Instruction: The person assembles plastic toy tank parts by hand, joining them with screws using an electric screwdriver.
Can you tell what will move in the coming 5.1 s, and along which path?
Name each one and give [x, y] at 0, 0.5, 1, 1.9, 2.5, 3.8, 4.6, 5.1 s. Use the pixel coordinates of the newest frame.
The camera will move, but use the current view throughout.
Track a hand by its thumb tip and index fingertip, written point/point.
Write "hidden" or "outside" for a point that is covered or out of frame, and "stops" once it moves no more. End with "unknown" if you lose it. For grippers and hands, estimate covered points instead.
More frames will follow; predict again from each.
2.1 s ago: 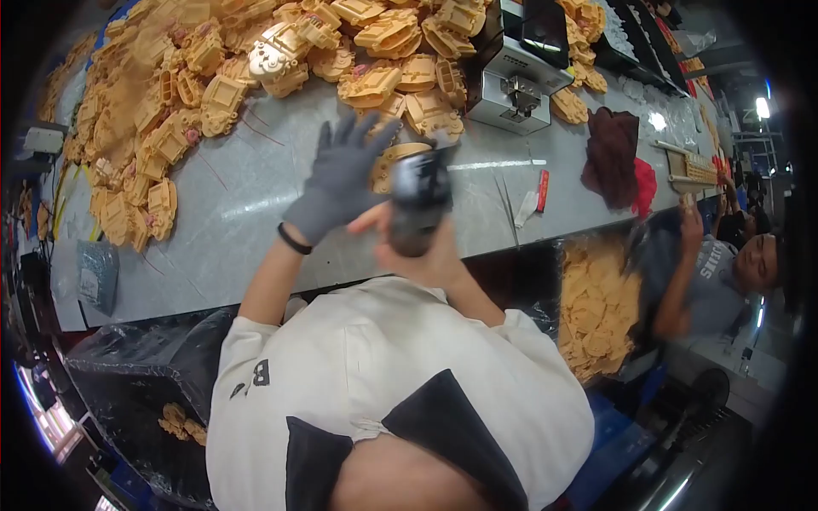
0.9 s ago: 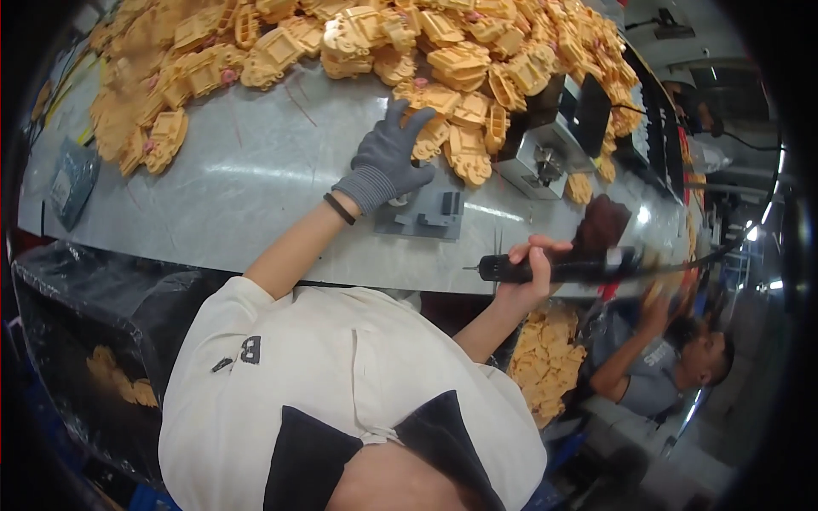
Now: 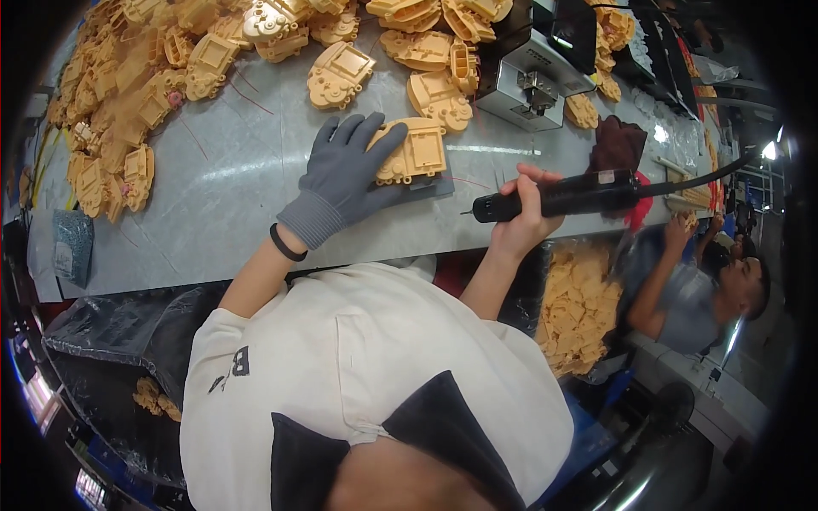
black electric screwdriver: [562, 197] [562, 201] [596, 199] [574, 180] [536, 140] [556, 185] [484, 156] [541, 177]
left hand: [392, 185]/[401, 128] [389, 198]/[393, 151] [423, 213]/[427, 134] [401, 187]/[391, 132] [397, 187]/[389, 134] [378, 164]/[385, 131] [378, 165]/[383, 134] [390, 174]/[386, 131]
right hand: [525, 177]/[543, 173] [527, 181]/[543, 177] [580, 167]/[621, 166] [512, 151]/[576, 116] [461, 130]/[513, 98] [495, 163]/[556, 114] [391, 153]/[436, 118] [473, 150]/[545, 113]

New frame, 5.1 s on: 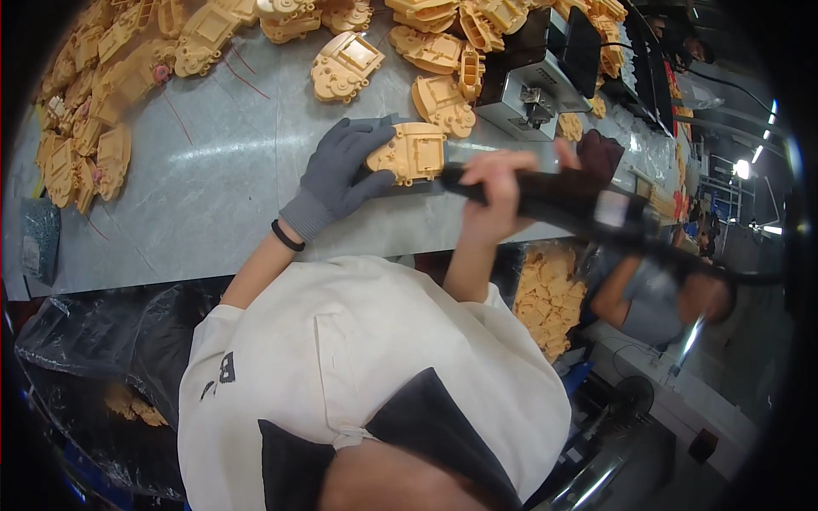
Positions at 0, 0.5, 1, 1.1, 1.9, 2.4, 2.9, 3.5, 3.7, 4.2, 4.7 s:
black electric screwdriver: [550, 198] [612, 108] [563, 154] [546, 130] [501, 67] [504, 74] [602, 187] [582, 195] [576, 197] stops
tan plastic tank body: [406, 152] [406, 154] [408, 153] [407, 152] [403, 155] [399, 154] [48, 303] hidden hidden hidden hidden
tan plastic tank body: [345, 66] [345, 66] [345, 66] [345, 66] [345, 66] [345, 66] [345, 66] [351, 63] [346, 67] [411, 153] [415, 157]
left hand: [391, 174]/[392, 130] [388, 176]/[390, 132] [389, 173]/[390, 123] [390, 174]/[391, 124] [388, 173]/[390, 124] [396, 174]/[385, 117] [53, 254]/[31, 259] [360, 85]/[321, 29] [350, 96]/[327, 40] [391, 180]/[425, 130] [392, 186]/[423, 130]
right hand: [493, 166]/[558, 139] [585, 91]/[610, 95] [492, 123]/[546, 95] [470, 100]/[527, 74] [423, 74]/[462, 51] [432, 73]/[474, 47] [616, 174]/[634, 159] [576, 169]/[597, 160] [566, 173]/[588, 164] [568, 176]/[589, 169] [568, 176]/[588, 171]

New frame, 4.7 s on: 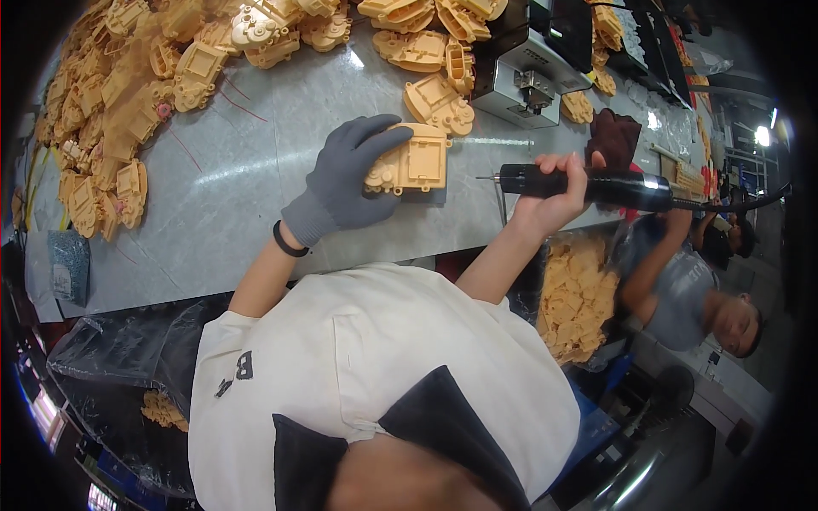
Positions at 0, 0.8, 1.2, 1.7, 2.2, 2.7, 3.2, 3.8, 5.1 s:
black electric screwdriver: [588, 187] [637, 142] [628, 89] [601, 121] [635, 97] [578, 156] [632, 127] [608, 101] [519, 162]
tan plastic tank body: [406, 158] [410, 160] [411, 156] [385, 151] [389, 154] [392, 156] [402, 176] [416, 146] [396, 161]
gray assembly jig: [408, 174] [408, 174] [408, 174] [389, 156] [394, 161] [394, 161] [402, 179] [415, 154] [398, 162]
left hand: [390, 190]/[409, 131] [397, 191]/[407, 124] [418, 193]/[435, 139] [392, 177]/[374, 127] [391, 186]/[375, 135] [391, 187]/[381, 136] [395, 206]/[395, 154] [416, 177]/[406, 127] [393, 193]/[387, 142]
right hand: [573, 159]/[595, 150] [617, 103]/[653, 117] [589, 59]/[626, 64] [555, 96]/[589, 84] [605, 66]/[637, 70] [526, 123]/[572, 101] [610, 93]/[645, 99] [566, 80]/[598, 75] [439, 150]/[487, 118]

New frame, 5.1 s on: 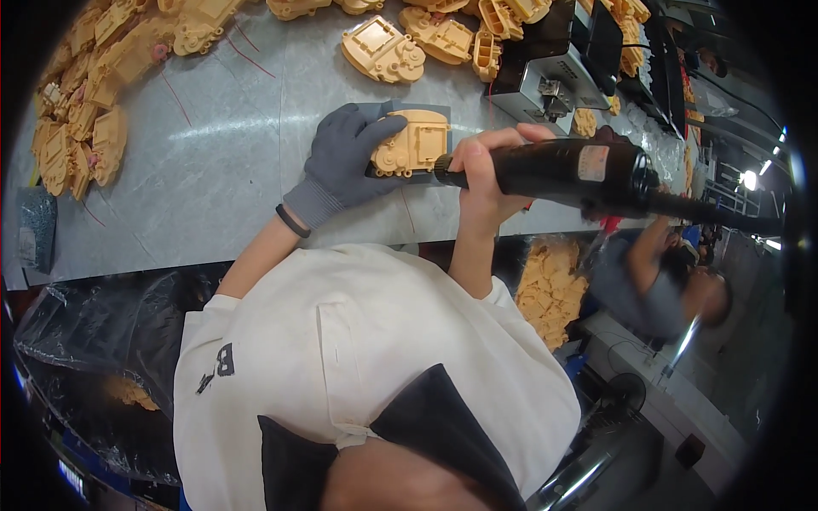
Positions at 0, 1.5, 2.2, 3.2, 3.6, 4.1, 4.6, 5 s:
black electric screwdriver: [547, 171] [508, 181] [647, 140] [639, 125] [612, 148] [629, 110] [592, 167] [570, 154]
left hand: [397, 175]/[403, 121] [391, 162]/[395, 116] [401, 174]/[399, 117] [398, 173]/[398, 116] [400, 176]/[398, 118] [399, 173]/[396, 114] [401, 174]/[393, 116] [402, 172]/[399, 148]
right hand: [468, 142]/[524, 122] [405, 153]/[463, 124] [622, 102]/[654, 113] [620, 95]/[656, 109] [576, 109]/[625, 111] [595, 86]/[630, 91] [567, 143]/[614, 108] [535, 132]/[577, 81]

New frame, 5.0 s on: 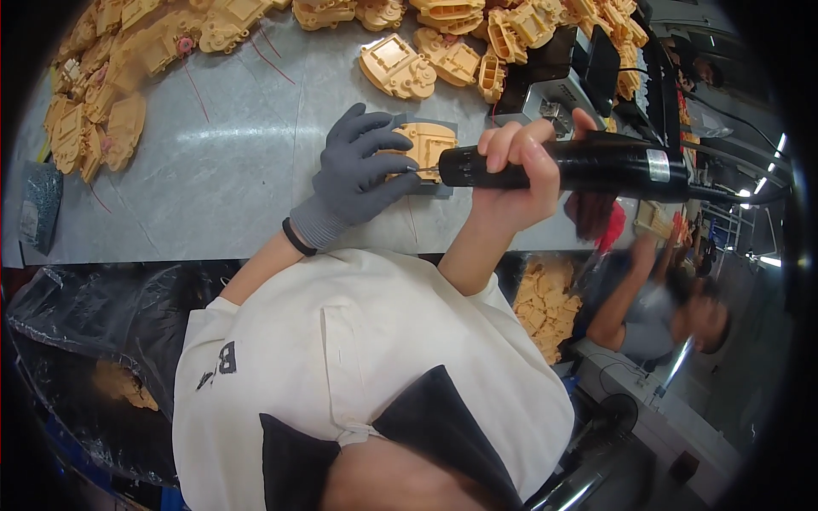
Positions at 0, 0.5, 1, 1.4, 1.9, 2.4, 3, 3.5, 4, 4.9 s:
black electric screwdriver: [569, 167] [573, 173] [574, 177] [570, 171] [565, 163] [562, 160] [563, 165] [564, 147] [536, 111] [531, 111]
left hand: [411, 182]/[410, 159] [412, 174]/[411, 159] [411, 179]/[406, 167] [412, 179]/[406, 169] [412, 181]/[411, 167] [412, 187]/[414, 160] [414, 177]/[408, 164] [423, 182]/[403, 110] [417, 188]/[401, 122] [415, 175]/[405, 118]
right hand: [538, 146]/[577, 103] [539, 153]/[586, 109] [530, 155]/[585, 108] [517, 149]/[574, 99] [505, 140]/[559, 95] [510, 140]/[557, 90] [516, 139]/[566, 95] [507, 116]/[564, 84] [462, 91]/[520, 61] [444, 95]/[490, 72]

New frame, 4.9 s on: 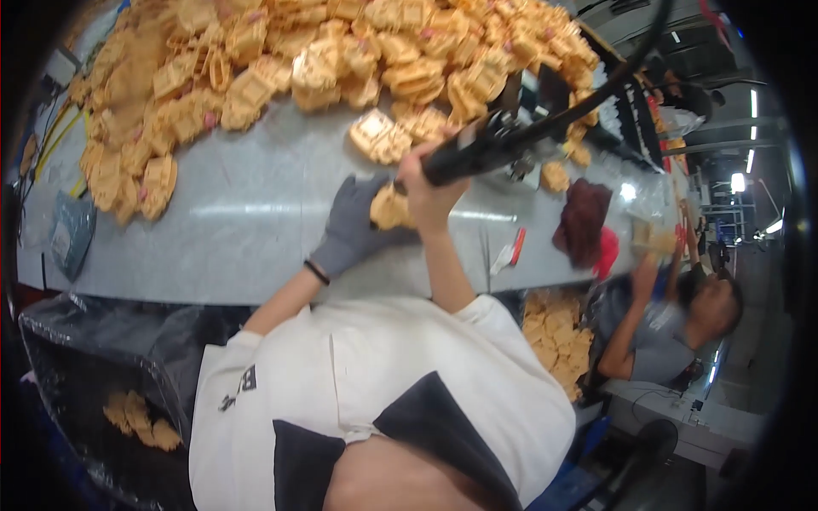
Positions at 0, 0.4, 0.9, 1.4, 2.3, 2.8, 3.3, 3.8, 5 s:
black electric screwdriver: [476, 151] [538, 223] [534, 228] [536, 221] [534, 242] [527, 236] [528, 231] [587, 203] [508, 201]
tan plastic tank body: [400, 207] [396, 209] [365, 203] [214, 222] hidden hidden hidden hidden hidden
tan plastic tank body: [320, 61] [320, 61] [320, 61] [320, 61] [320, 81] [390, 220] [404, 218] [384, 195] [395, 195]
gray assembly jig: [392, 209] [392, 209] [392, 209] [392, 209] [392, 209] [392, 209] [392, 209] [394, 192] [396, 194]
left hand: [401, 229]/[386, 181] [394, 217]/[374, 177] [355, 207]/[341, 174] [184, 260]/[166, 218] [336, 123]/[321, 60] [385, 250]/[395, 201] [401, 247]/[411, 199] [373, 231]/[384, 175] [384, 228]/[384, 176]
right hand: [406, 154]/[437, 128] [521, 201]/[553, 190] [518, 207]/[544, 199] [514, 203]/[539, 191] [516, 220]/[540, 213] [509, 217]/[534, 209] [511, 211]/[536, 204] [571, 172]/[602, 178] [457, 187]/[501, 155]

